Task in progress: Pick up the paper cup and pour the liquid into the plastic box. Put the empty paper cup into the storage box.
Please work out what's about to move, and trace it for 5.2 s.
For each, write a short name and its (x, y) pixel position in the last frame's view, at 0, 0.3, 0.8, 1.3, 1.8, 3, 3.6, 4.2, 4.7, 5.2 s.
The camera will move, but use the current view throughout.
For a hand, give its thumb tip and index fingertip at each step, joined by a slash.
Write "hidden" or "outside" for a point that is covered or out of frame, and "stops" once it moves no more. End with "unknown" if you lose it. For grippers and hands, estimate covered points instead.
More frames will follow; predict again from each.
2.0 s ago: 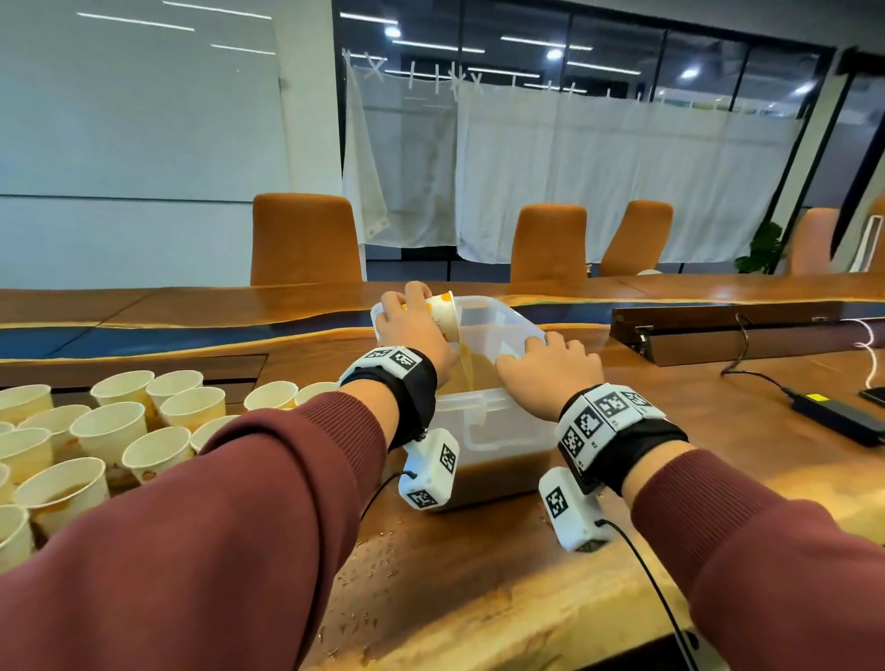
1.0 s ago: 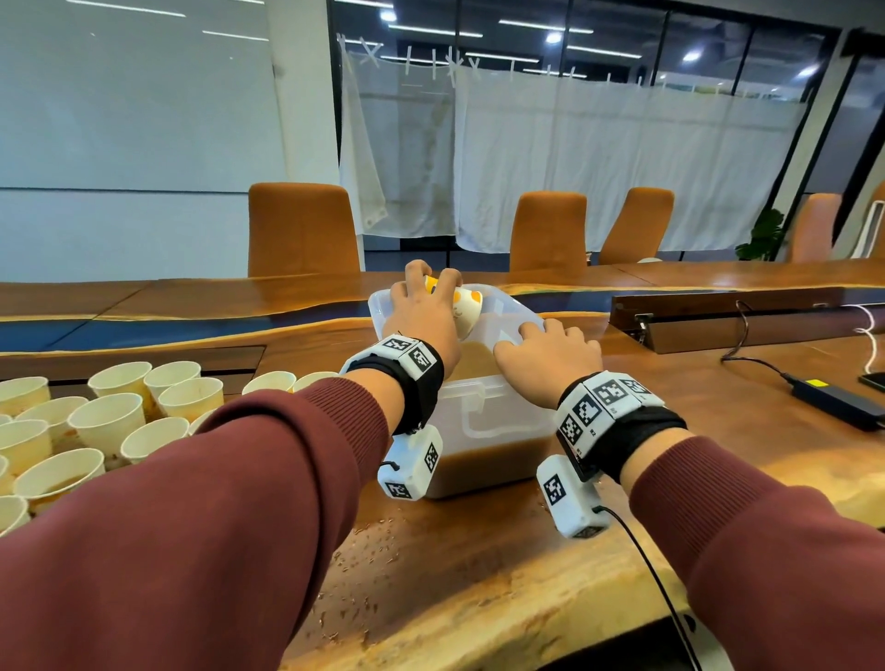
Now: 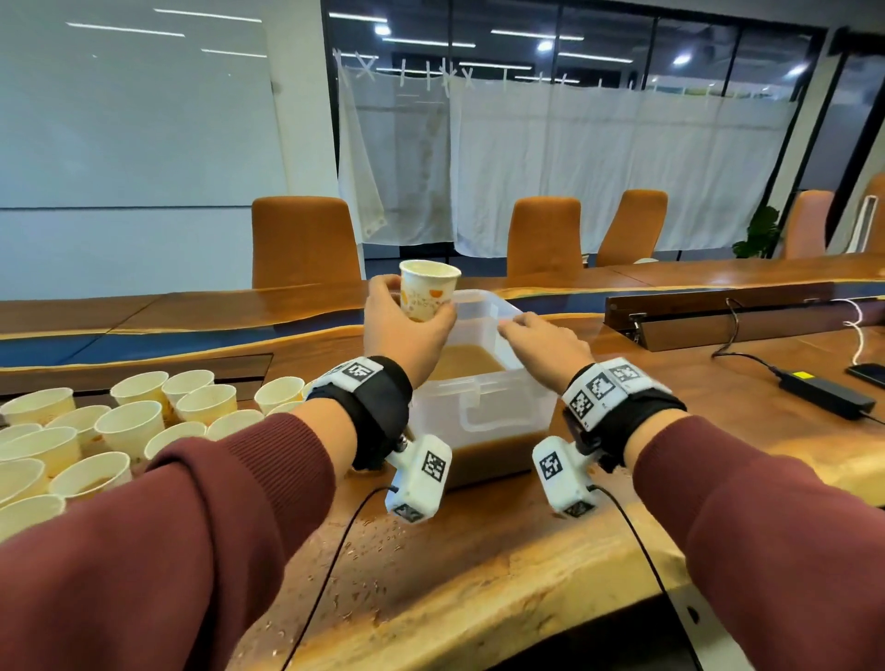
white paper cup with orange spots: (427, 289) (427, 343) (437, 608) outside stops
tall white paper cup: (26, 519) (26, 519) (26, 519) (26, 519) (26, 519) outside (303, 407) (386, 307) (409, 315) (408, 310)
left hand: (454, 301)/(409, 281) (453, 356)/(404, 334) outside/(412, 649) outside outside (26, 654)/outside (337, 428)/(281, 393) (406, 339)/(374, 293) (414, 352)/(403, 300) (409, 346)/(405, 291)
right hand: (507, 330)/(508, 332) (516, 342)/(517, 368) (442, 596)/(437, 625) outside outside outside (334, 372)/(323, 391) (488, 330)/(521, 324) (501, 336)/(531, 323) (505, 338)/(533, 323)

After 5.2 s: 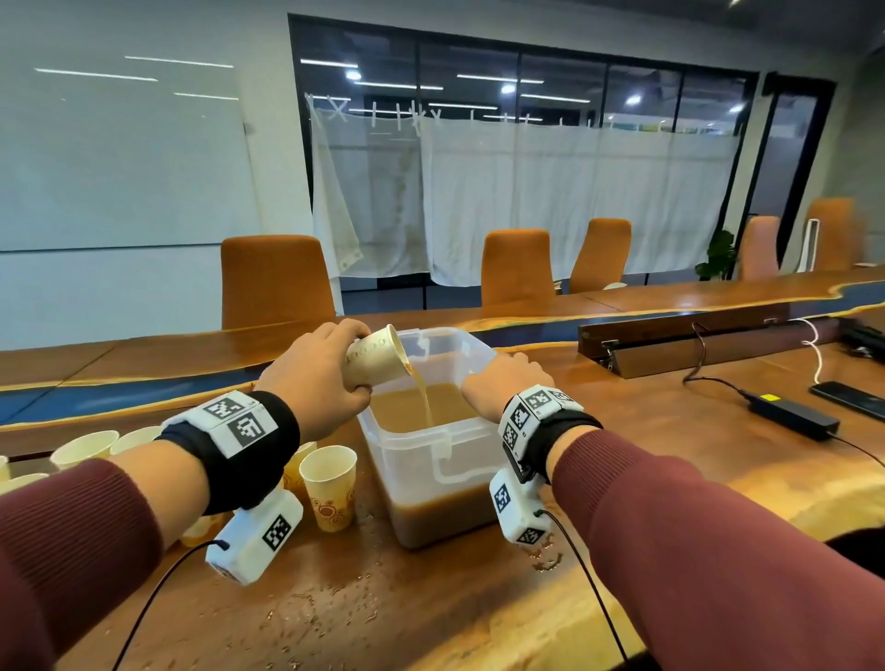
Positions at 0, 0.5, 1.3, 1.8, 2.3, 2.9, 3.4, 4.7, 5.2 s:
tall white paper cup: (373, 358) (376, 354) (380, 354) (388, 358) (398, 374) (348, 457) outside outside outside
left hand: (376, 395)/(370, 338) (373, 384)/(372, 330) (370, 381)/(379, 327) (371, 375)/(390, 327) (368, 394)/(394, 347) (373, 476)/(327, 437) outside outside outside
right hand: (475, 380)/(504, 361) (478, 382)/(503, 364) (480, 380)/(501, 366) (480, 379)/(499, 368) (481, 382)/(496, 378) (494, 390)/(473, 389) outside outside outside

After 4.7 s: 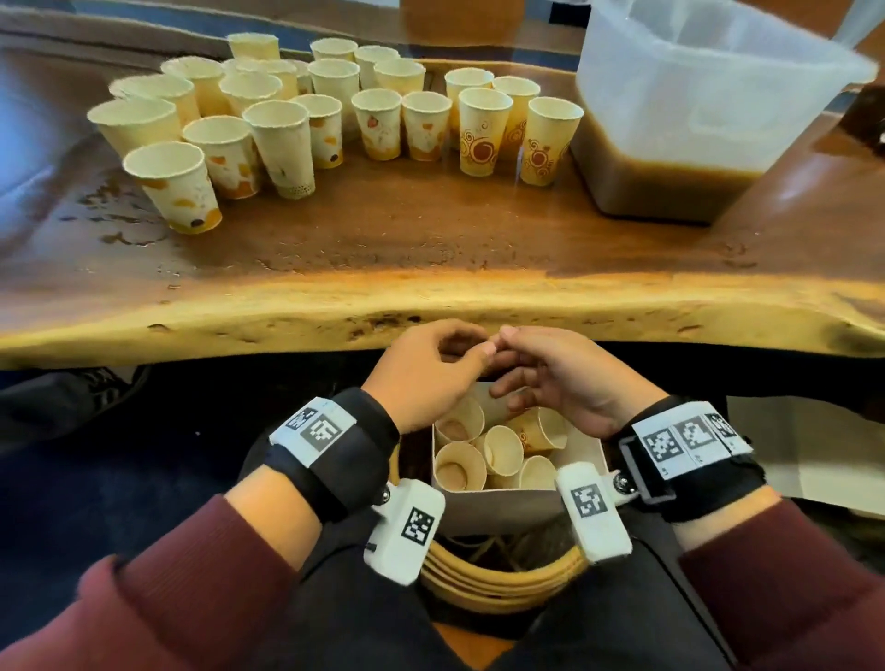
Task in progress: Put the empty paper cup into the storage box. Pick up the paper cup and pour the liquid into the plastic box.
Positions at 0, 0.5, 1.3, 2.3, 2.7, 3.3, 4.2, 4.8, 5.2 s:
tall white paper cup: (282, 148) (282, 148) (315, 147) outside outside outside outside outside outside
left hand: (492, 345)/(491, 333) (322, 157)/(276, 147) (329, 163)/(277, 132) (657, 15)/outside outside (659, 8)/outside outside outside outside
right hand: (504, 329)/(484, 349) (360, 137)/(345, 160) (321, 100)/(310, 128) outside (758, 11)/(785, 20) (779, 29)/(766, 52) (781, 30)/(758, 68) stops

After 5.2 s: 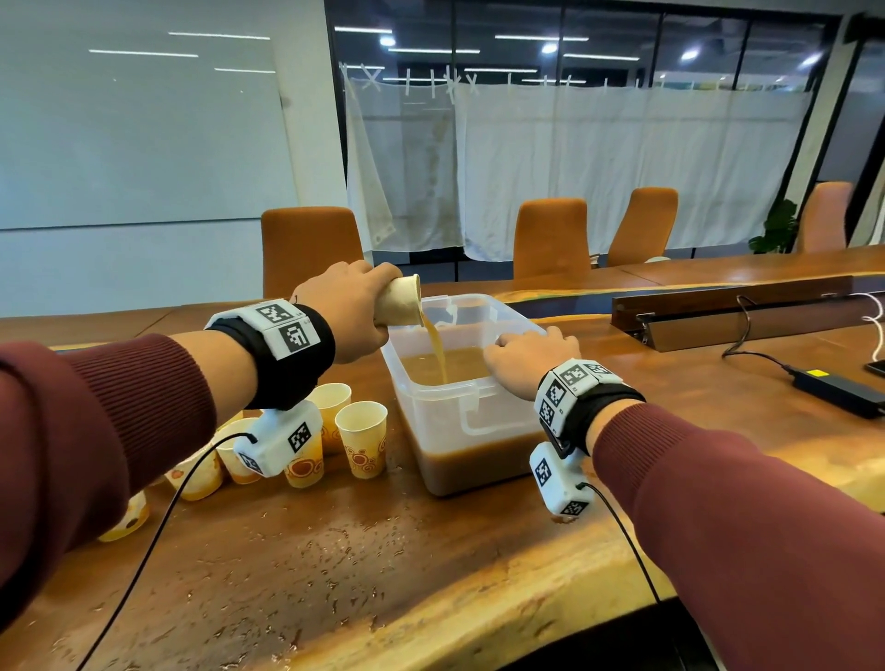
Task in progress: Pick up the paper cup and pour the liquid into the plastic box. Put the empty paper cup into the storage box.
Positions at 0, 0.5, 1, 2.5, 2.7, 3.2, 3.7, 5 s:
tall white paper cup: (398, 302) (413, 314) (425, 329) outside outside outside outside hidden
white paper cup with orange patches: outside outside outside outside outside outside outside (39, 591)
left hand: (387, 332)/(397, 282) (392, 325)/(420, 284) (417, 354)/(424, 304) outside outside outside outside outside
right hand: (501, 350)/(503, 364) (501, 352)/(502, 369) (501, 351)/(502, 369) outside outside outside (377, 663)/outside outside/(67, 548)

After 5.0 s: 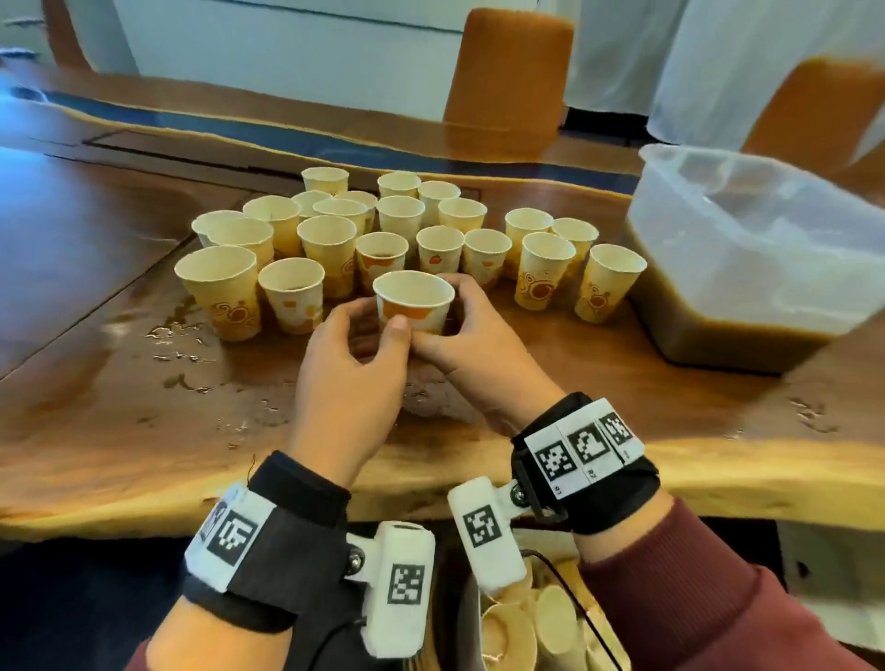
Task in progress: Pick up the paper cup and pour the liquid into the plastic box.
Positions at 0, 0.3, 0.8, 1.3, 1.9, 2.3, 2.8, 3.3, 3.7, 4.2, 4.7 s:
white paper cup with orange patches: (412, 304) (712, 256) outside outside outside outside outside outside outside outside (834, 568)
left hand: (396, 311)/(381, 288) (635, 241)/(644, 233) (848, 236)/(775, 197) (844, 237)/(775, 246) (850, 237)/(777, 245) (847, 237)/(776, 246) (847, 238)/(775, 246) (850, 237)/(776, 244) (850, 237)/(775, 244) (848, 245)/(817, 221) (725, 521)/(748, 533)
right hand: (394, 332)/(423, 280) (676, 260)/(709, 217) outside outside outside outside outside outside outside outside (766, 553)/(805, 480)

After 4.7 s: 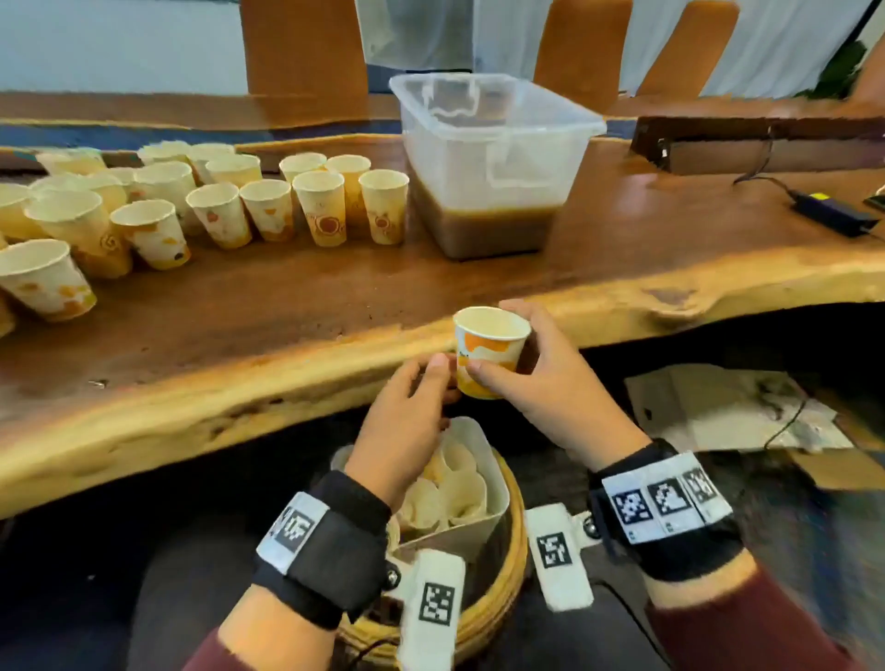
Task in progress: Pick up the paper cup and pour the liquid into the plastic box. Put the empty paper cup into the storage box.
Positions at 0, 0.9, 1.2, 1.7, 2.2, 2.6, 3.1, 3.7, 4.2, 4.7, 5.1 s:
white paper cup with orange patches: (489, 350) (462, 490) (450, 483) hidden hidden hidden hidden hidden hidden hidden hidden
yellow paper cup with red swirls: (386, 206) (386, 206) (386, 206) (385, 204) (387, 196) (383, 168) (515, 19) (556, 40) (545, 59) (549, 62) (553, 62)
left hand: (440, 352)/(467, 358) (426, 439)/(436, 444) (393, 345)/(412, 345) (337, 169)/(366, 186) (343, 156)/(381, 182) (304, 90)/(341, 137) (463, 26)/(446, 41) (479, 114)/(448, 119) (477, 115)/(451, 123) stops
right hand: (470, 364)/(497, 305) (442, 498)/(465, 433) (446, 342)/(437, 355) (369, 197)/(385, 191) (350, 191)/(378, 181) (351, 157)/(379, 125) outside (541, 60)/(564, 29) (527, 87)/(549, 46) (533, 89)/(552, 42) (538, 92)/(555, 45)

